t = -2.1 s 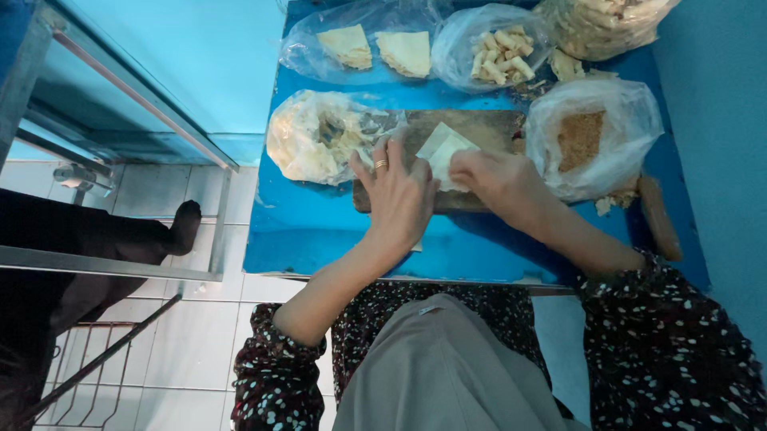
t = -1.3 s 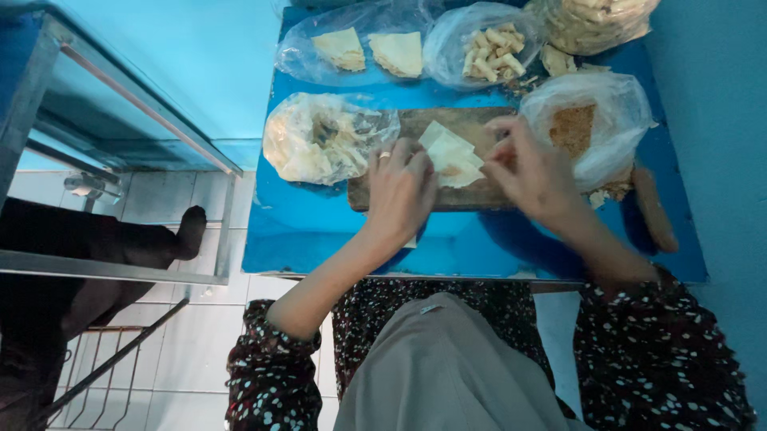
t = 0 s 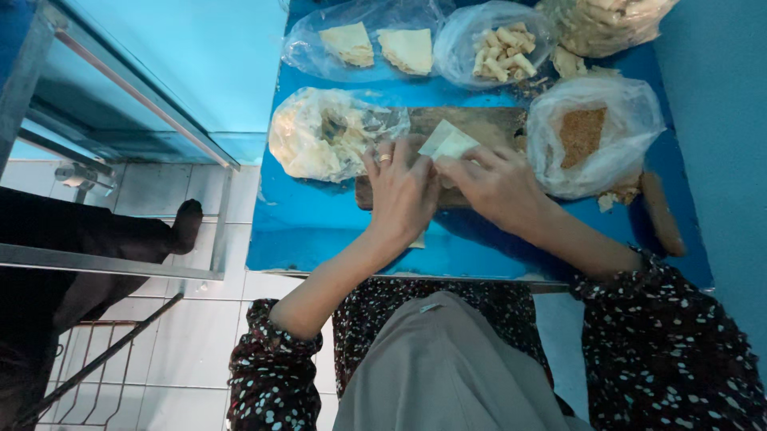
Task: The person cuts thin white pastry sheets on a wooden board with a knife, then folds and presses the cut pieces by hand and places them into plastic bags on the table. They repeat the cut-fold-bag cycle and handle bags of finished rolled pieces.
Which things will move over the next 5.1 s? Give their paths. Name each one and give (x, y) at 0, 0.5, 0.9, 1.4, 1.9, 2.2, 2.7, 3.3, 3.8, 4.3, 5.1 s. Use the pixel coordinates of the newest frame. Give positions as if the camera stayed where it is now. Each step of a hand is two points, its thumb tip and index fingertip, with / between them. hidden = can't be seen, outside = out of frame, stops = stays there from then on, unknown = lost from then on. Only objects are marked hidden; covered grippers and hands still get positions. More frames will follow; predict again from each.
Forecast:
left hand: (435, 177)/(428, 169) (447, 177)/(442, 173) (441, 170)/(450, 153) (439, 192)/(441, 176) (442, 185)/(439, 170) (444, 165)/(438, 161) (446, 168)/(440, 159) (445, 175)/(445, 165) (437, 176)/(428, 164) (444, 176)/(440, 171) (443, 165)/(442, 161)
right hand: (453, 184)/(445, 165) (481, 174)/(497, 145) (480, 174)/(490, 139) (468, 168)/(476, 136) (462, 179)/(464, 154) (464, 169)/(465, 139) (462, 162)/(466, 147) (462, 174)/(463, 155) (461, 177)/(465, 158) (462, 177)/(464, 162) (461, 163)/(466, 151)

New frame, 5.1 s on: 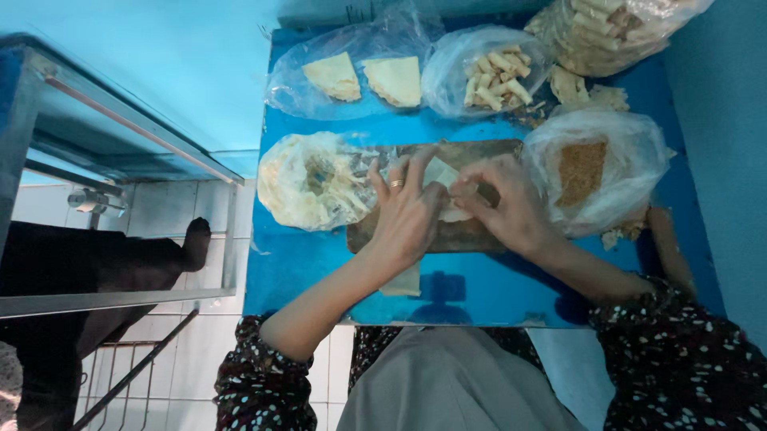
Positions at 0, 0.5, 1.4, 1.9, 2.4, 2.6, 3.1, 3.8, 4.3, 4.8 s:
small white pastry wrapper: (441, 182) (442, 182) (442, 183) (448, 176) (477, 159) (468, 174) hidden hidden hidden hidden
small white pastry wrapper: hidden hidden hidden (453, 203) (453, 203) (453, 203) (453, 197) (445, 203) (431, 202) (445, 205)
left hand: (440, 202)/(439, 198) (441, 208)/(437, 204) (436, 192)/(433, 169) (431, 199)/(435, 175) (440, 205)/(440, 183) (444, 196)/(437, 180) (458, 235)/(440, 227) (422, 226)/(405, 207) (420, 222)/(409, 208) (416, 218)/(408, 212)
right hand: (458, 202)/(463, 190) (454, 198)/(463, 185) (450, 185)/(454, 171) (457, 182)/(457, 162) (489, 158)/(481, 136) (476, 172)/(464, 155) (556, 91)/(580, 54) (571, 193)/(559, 156) (448, 225)/(450, 199) (512, 205)/(505, 188)

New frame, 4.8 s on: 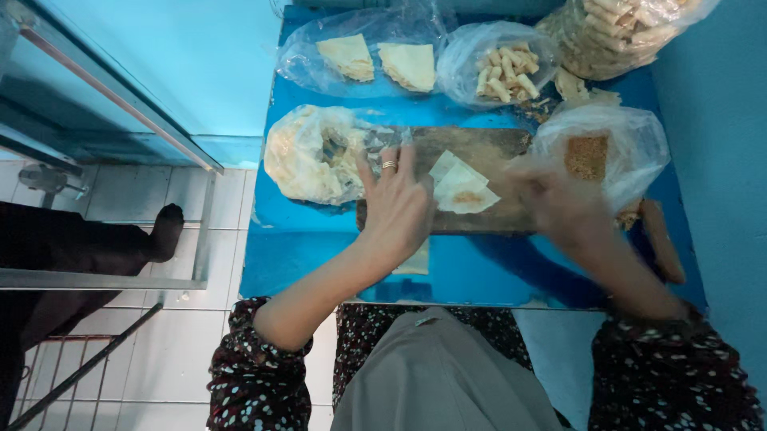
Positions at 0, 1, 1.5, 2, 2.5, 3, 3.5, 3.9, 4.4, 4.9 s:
small white pastry wrapper: (459, 184) (454, 183) (451, 179) (461, 185) (463, 189) (461, 184) (462, 183) (451, 174) stops
left hand: (424, 200)/(417, 194) (427, 192)/(435, 175) (424, 197)/(432, 171) (427, 196)/(437, 169) (432, 197)/(457, 161) (445, 197)/(456, 183) (440, 207)/(442, 196) (443, 197)/(440, 187) (435, 195)/(433, 191) (441, 192)/(444, 186)
right hand: (521, 189)/(516, 172) (474, 202)/(484, 177) (457, 211)/(457, 196) (497, 201)/(511, 165) (486, 198)/(499, 167) (478, 200)/(489, 182) (470, 220)/(474, 201) (465, 199)/(469, 191) (464, 207)/(469, 193) (462, 189)/(468, 182)

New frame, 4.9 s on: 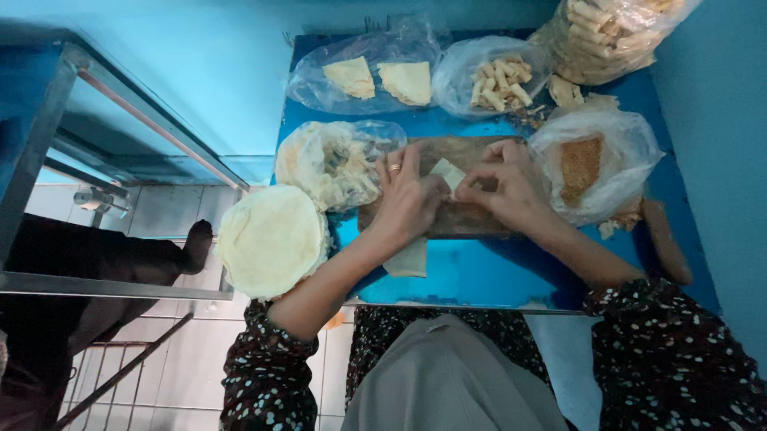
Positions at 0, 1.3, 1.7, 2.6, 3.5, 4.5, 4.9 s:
left hand: (442, 199)/(444, 193) (440, 195)/(442, 185) (435, 203)/(434, 186) (436, 203)/(436, 195) (439, 183)/(440, 178) (442, 212)/(443, 203) (450, 206)/(443, 199)
right hand: (463, 196)/(469, 189) (458, 200)/(460, 191) (461, 197)/(461, 191) (458, 192)/(468, 185) (459, 180)/(466, 167) (497, 108)/(501, 101) (579, 144)/(576, 136)

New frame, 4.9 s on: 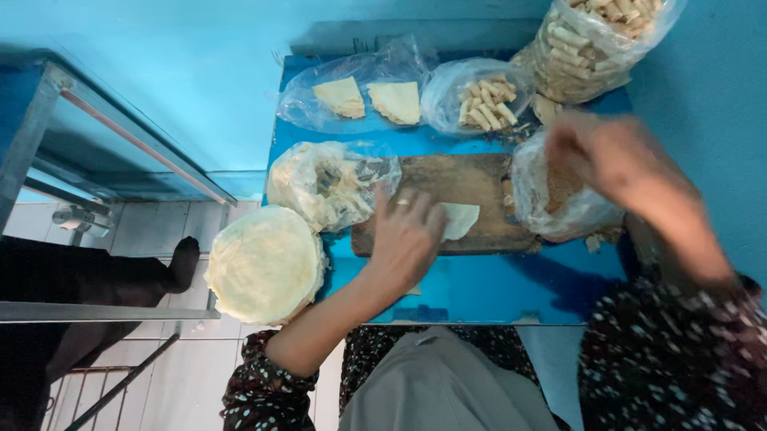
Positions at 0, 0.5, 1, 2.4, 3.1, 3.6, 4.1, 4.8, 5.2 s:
small white pastry wrapper: (455, 220) (449, 222) (441, 223) (445, 223) (445, 223) (443, 225) (437, 223) (432, 217) (430, 216)
left hand: (441, 222)/(434, 215) (411, 232)/(410, 224) (416, 229)/(415, 206) (423, 232)/(423, 219) (424, 232)/(433, 209) (425, 234)/(433, 224) (419, 242)/(420, 234) (427, 222)/(423, 213) (421, 232)/(425, 222)
right hand: (563, 160)/(559, 152) (552, 201)/(543, 175) (450, 214)/(461, 190) (465, 218)/(468, 190) (466, 216)/(471, 187) (462, 220)/(466, 192) (452, 233)/(453, 212) (439, 223)/(437, 202) (445, 232)/(444, 214)

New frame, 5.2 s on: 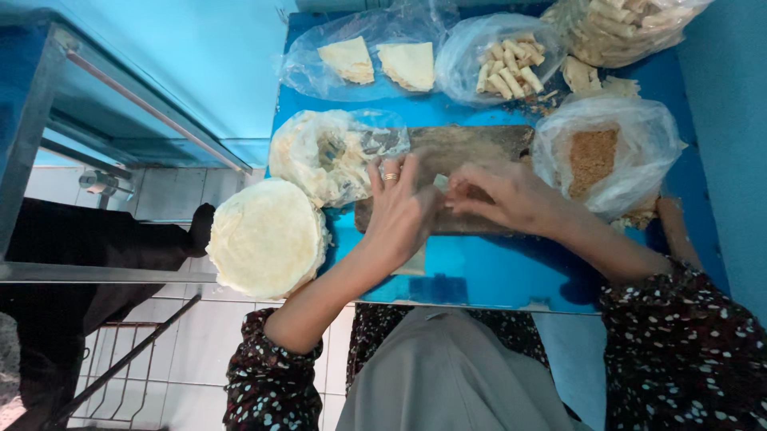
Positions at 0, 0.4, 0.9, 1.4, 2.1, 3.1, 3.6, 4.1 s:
small white pastry wrapper: (441, 192) (440, 187) (441, 183) (443, 180) (430, 174) hidden hidden hidden
stack of wedge-cut pastry sheets: (407, 65) (407, 65) (407, 65) (407, 65) (407, 65) (407, 65) (396, 55) (438, 33)
left hand: (430, 208)/(435, 198) (438, 202)/(437, 195) (435, 200)/(435, 191) (439, 192)/(436, 186) (415, 165)/(408, 125) (209, 315)/(188, 312) (225, 324)/(200, 309) (237, 318)/(205, 308)
right hand: (456, 209)/(457, 190) (449, 195)/(453, 183) (452, 193)/(454, 182) (453, 188)/(457, 175) (427, 157)/(422, 123) (453, 76)/(444, 13) (399, 76)/(404, 38) (442, 27)/outside

